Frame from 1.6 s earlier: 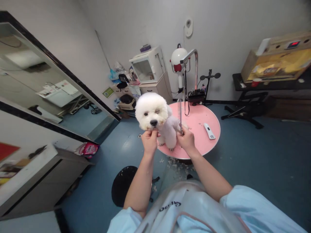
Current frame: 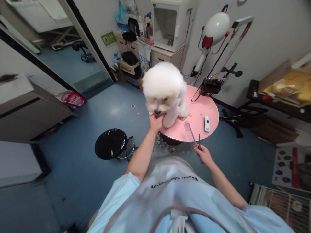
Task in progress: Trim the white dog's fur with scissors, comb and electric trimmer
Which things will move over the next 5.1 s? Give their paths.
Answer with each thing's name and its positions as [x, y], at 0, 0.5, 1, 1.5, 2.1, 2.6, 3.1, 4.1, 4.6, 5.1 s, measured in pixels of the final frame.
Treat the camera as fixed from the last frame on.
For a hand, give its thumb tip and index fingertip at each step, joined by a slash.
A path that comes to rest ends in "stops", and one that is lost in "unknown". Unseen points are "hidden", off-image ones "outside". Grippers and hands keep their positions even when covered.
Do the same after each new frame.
purple metal grooming comb: [191, 133] [196, 123] [195, 93] [205, 109] [185, 126] [196, 125] stops
steel grooming scissors: [199, 144] [196, 135] [209, 106] [210, 111] [184, 130] [187, 133] [206, 112] [192, 100] [192, 98] [191, 121]
fluffy white dog: [166, 93] [167, 84] [171, 81] [170, 87] [175, 88] [174, 91] [174, 92] [173, 91] [173, 91] [171, 99]
left hand: [165, 112]/[165, 113] [170, 103]/[167, 109] [169, 101]/[169, 108] [167, 106]/[165, 111] [175, 103]/[174, 109] [177, 104]/[175, 111] [179, 105]/[178, 112] [180, 103]/[180, 110] [177, 104]/[177, 111] [175, 114]/[173, 118]
right hand: [194, 148]/[193, 147] [194, 135]/[193, 136] [202, 97]/[200, 98] [199, 108]/[197, 109] [186, 129]/[186, 130] [183, 141]/[186, 146] [194, 116]/[192, 118] [198, 114]/[194, 111] [199, 113]/[196, 111] unknown

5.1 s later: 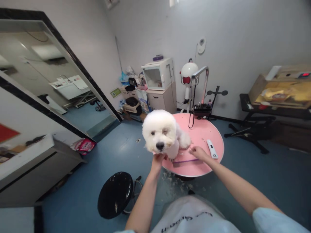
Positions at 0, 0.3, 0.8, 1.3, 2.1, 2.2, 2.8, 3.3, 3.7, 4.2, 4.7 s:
purple metal grooming comb: [187, 162] [187, 162] [193, 163] [190, 159] [145, 149] [153, 144] [194, 157] [190, 160] stops
steel grooming scissors: [189, 151] [193, 159] [199, 172] [190, 161] [195, 133] [201, 128] [197, 155] [185, 134] [181, 130] [179, 130] [188, 146]
fluffy white dog: [163, 134] [164, 129] [163, 132] [163, 135] [159, 138] [159, 139] [162, 134] [163, 131] stops
left hand: [167, 150]/[166, 154] [157, 131]/[162, 131] [165, 148]/[164, 149] [163, 147]/[164, 151] [149, 156]/[152, 161] [149, 157]/[153, 160] [156, 153]/[159, 155] [159, 150]/[160, 155] stops

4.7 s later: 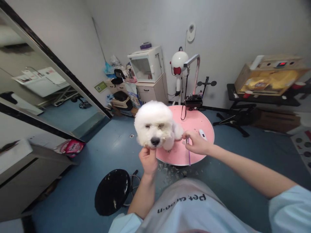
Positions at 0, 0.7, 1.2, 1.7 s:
steel grooming scissors: [184, 138] [172, 155] [185, 134] [183, 150]
left hand: [154, 144]/[155, 150] [158, 148]/[159, 151] [157, 148]/[156, 145] [158, 143]/[159, 142]
right hand: [186, 140]/[184, 140] [166, 130]/[166, 132] [179, 133]/[180, 139] [183, 153]/[188, 153]

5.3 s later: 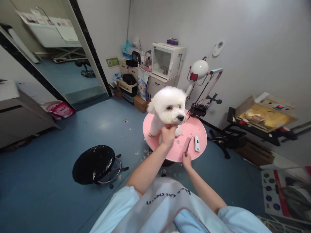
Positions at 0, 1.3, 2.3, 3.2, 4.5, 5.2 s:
purple metal grooming comb: [187, 146] [179, 147] stops
steel grooming scissors: hidden [185, 141] [186, 124] [175, 122] hidden [198, 128]
fluffy white dog: [166, 113] [167, 114] [163, 114] [153, 118] [163, 123] [164, 124]
left hand: [176, 125]/[175, 129] [167, 129]/[166, 129] [164, 131]/[166, 133] [157, 135]/[159, 136] [158, 143]/[159, 145] [162, 143]/[162, 144]
right hand: [182, 151]/[179, 151] [183, 142]/[184, 148] [202, 132]/[196, 132] [190, 128]/[186, 130] unknown

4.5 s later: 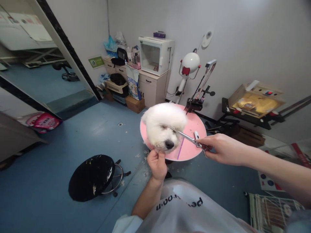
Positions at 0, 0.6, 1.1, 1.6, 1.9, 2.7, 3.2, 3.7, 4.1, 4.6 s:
purple metal grooming comb: [180, 148] [180, 148] [180, 148] [197, 131] [182, 126] [193, 91] [188, 85] [185, 84] [192, 121] [189, 141]
steel grooming scissors: hidden [201, 126] [198, 135] [196, 141] [209, 149] [243, 96] [203, 112] [205, 102] [206, 108] [195, 143]
fluffy white dog: [164, 126] [165, 128] [169, 116] [173, 119] [173, 119] [171, 124] [174, 127] [175, 126] [178, 125] [179, 120]
left hand: [162, 150]/[163, 152] [166, 149]/[166, 149] [167, 129]/[167, 133] [174, 139]/[173, 139] [174, 138]/[174, 141] [167, 144]/[168, 146] [170, 149]/[170, 151] [173, 151]/[170, 151] [178, 149]/[174, 149] [178, 134]/[176, 139]

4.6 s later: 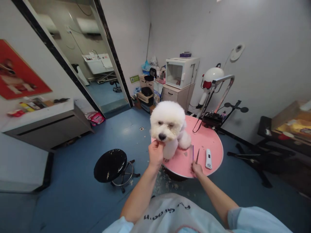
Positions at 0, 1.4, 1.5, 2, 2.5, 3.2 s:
purple metal grooming comb: [192, 155] [186, 159] stops
steel grooming scissors: [197, 158] [194, 133] [193, 133] [194, 129] [195, 128] [197, 132]
right hand: [186, 157]/[188, 164] [191, 150]/[189, 145] [191, 151]/[188, 145] [193, 146]/[188, 140] [193, 144]/[191, 139] [198, 144]/[194, 139]

